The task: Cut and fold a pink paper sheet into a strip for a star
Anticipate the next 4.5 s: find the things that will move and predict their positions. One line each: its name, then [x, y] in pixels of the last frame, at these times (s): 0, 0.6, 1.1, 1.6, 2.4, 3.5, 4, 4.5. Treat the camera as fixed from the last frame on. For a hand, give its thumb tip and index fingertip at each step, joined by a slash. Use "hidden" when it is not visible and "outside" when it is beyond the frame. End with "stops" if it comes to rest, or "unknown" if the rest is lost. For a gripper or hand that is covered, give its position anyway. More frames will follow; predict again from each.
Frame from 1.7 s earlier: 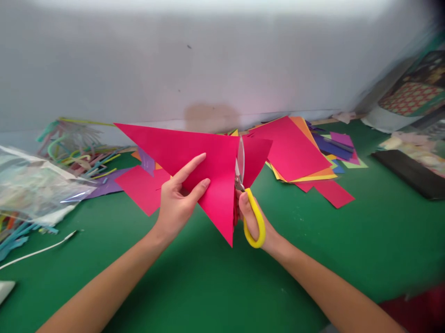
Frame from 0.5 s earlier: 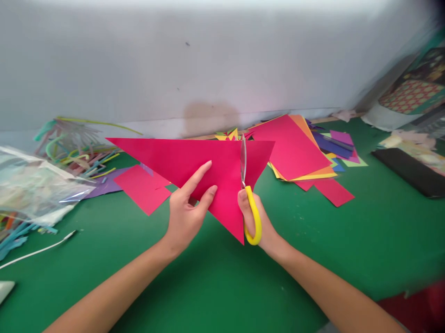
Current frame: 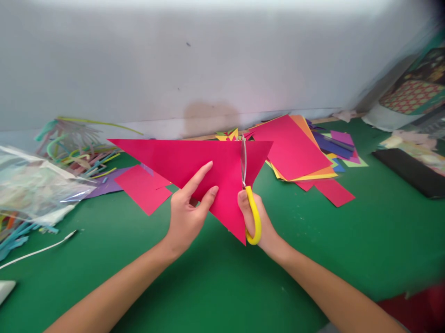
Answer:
pink paper sheet with diagonal crease: [202, 169] [201, 169] [193, 162] [188, 158] [200, 159] [253, 143] [249, 143] [230, 149]
scissors with yellow and red handles: [246, 189] [246, 188] [257, 171] [251, 171] [253, 175] stops
pink rectangular paper offcut: [257, 159] [256, 159] [274, 262] [274, 262] [274, 262] [213, 183] [168, 165] [146, 156]
yellow paper strip: hidden hidden hidden hidden [172, 176] [172, 176] [191, 168] [157, 157]
left hand: [217, 188]/[209, 163] [217, 188]/[208, 162] [206, 177]/[197, 152] [200, 170]/[192, 147] [209, 178]/[191, 150] [199, 178]/[199, 160] [205, 198]/[213, 185] [185, 169]/[175, 150]
right hand: [237, 190]/[237, 206] [236, 191]/[240, 206] [246, 175]/[251, 189] [253, 180]/[255, 170] [227, 191]/[228, 194] [254, 169]/[259, 175] [250, 171]/[255, 177] [241, 178]/[248, 185]

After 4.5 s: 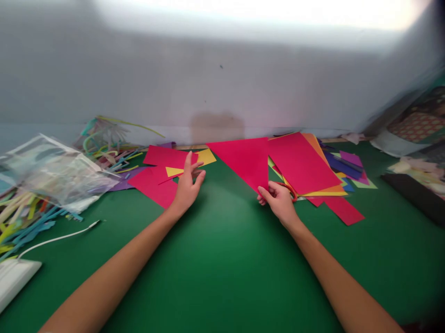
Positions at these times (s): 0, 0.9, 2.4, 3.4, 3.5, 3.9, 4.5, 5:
pink paper sheet with diagonal crease: [248, 159] [241, 164] [221, 175] [219, 176] [221, 178] [228, 172] [232, 173] [233, 172]
left hand: [204, 173]/[197, 155] [192, 166]/[191, 164] [212, 174]/[215, 188] [239, 199]/[236, 203] [234, 192]/[232, 200] [213, 174]/[211, 181] [200, 170]/[198, 181] [201, 169]/[207, 177]
right hand: [258, 186]/[263, 194] [263, 183]/[266, 190] [246, 201]/[253, 205] [243, 200]/[244, 205] [244, 200]/[246, 204] [250, 195]/[257, 202] [253, 195]/[263, 203] [255, 195]/[263, 202]

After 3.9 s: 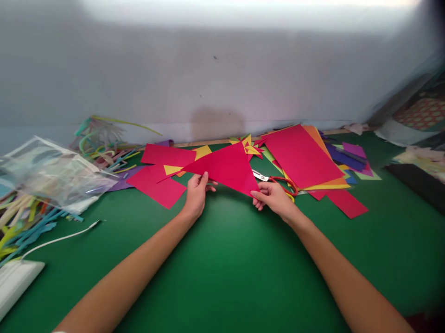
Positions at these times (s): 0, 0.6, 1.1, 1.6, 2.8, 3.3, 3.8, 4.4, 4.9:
pink paper sheet with diagonal crease: [226, 167] [230, 169] [231, 168] [229, 182] [242, 203] [244, 204] [245, 205] [222, 199] [222, 200]
left hand: [210, 171]/[209, 177] [197, 167]/[196, 178] [198, 166]/[205, 174] [217, 176]/[218, 188] [219, 177]/[227, 175] [218, 186]/[213, 195] [246, 221]/[258, 210] [233, 211]/[234, 195] [216, 223]/[225, 203]
right hand: [249, 191]/[256, 198] [252, 191]/[262, 198] [254, 191]/[263, 197] [256, 186]/[253, 190] [249, 190]/[255, 198] [262, 177]/[269, 189] [269, 174]/[268, 170] [245, 199]/[238, 200] [235, 215]/[224, 208]

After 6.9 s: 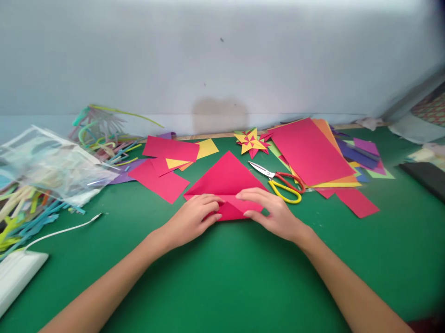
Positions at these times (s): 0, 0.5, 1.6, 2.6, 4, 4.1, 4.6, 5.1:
left hand: [221, 216]/[224, 215] [224, 209]/[225, 205] [221, 215]/[226, 202] [222, 216]/[226, 199] [224, 219]/[228, 198] [223, 217]/[227, 198] [225, 187]/[226, 191] [230, 194]/[227, 191]
right hand: [245, 214]/[235, 201] [235, 231]/[224, 212] [235, 231]/[224, 210] [235, 231]/[225, 210] [237, 217]/[230, 199] stops

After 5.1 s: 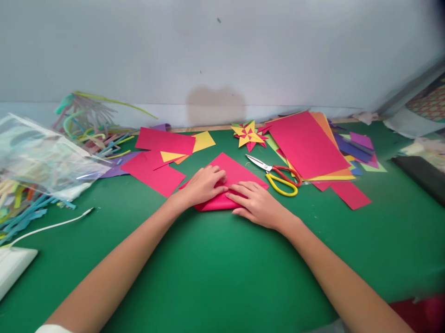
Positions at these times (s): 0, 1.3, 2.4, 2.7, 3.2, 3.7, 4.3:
right hand: [233, 212]/[226, 196] [228, 242]/[225, 206] [223, 248]/[213, 209] [223, 261]/[210, 217] [213, 244]/[210, 207] [212, 260]/[204, 218] [211, 244]/[209, 207]

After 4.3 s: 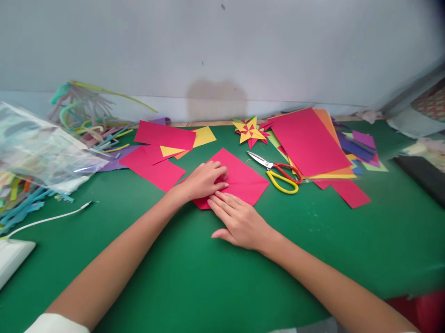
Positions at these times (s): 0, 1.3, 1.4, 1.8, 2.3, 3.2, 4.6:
left hand: [227, 184]/[223, 181] [228, 184]/[223, 181] [228, 184]/[223, 181] [228, 183]/[223, 181] [228, 185]/[223, 181] [227, 183]/[223, 181] [222, 238]/[226, 212]
right hand: [211, 239]/[209, 203] [232, 258]/[223, 213] [235, 261]/[225, 216] [240, 233]/[229, 202] [256, 232]/[241, 213] [234, 220]/[222, 197] [239, 211]/[221, 198]

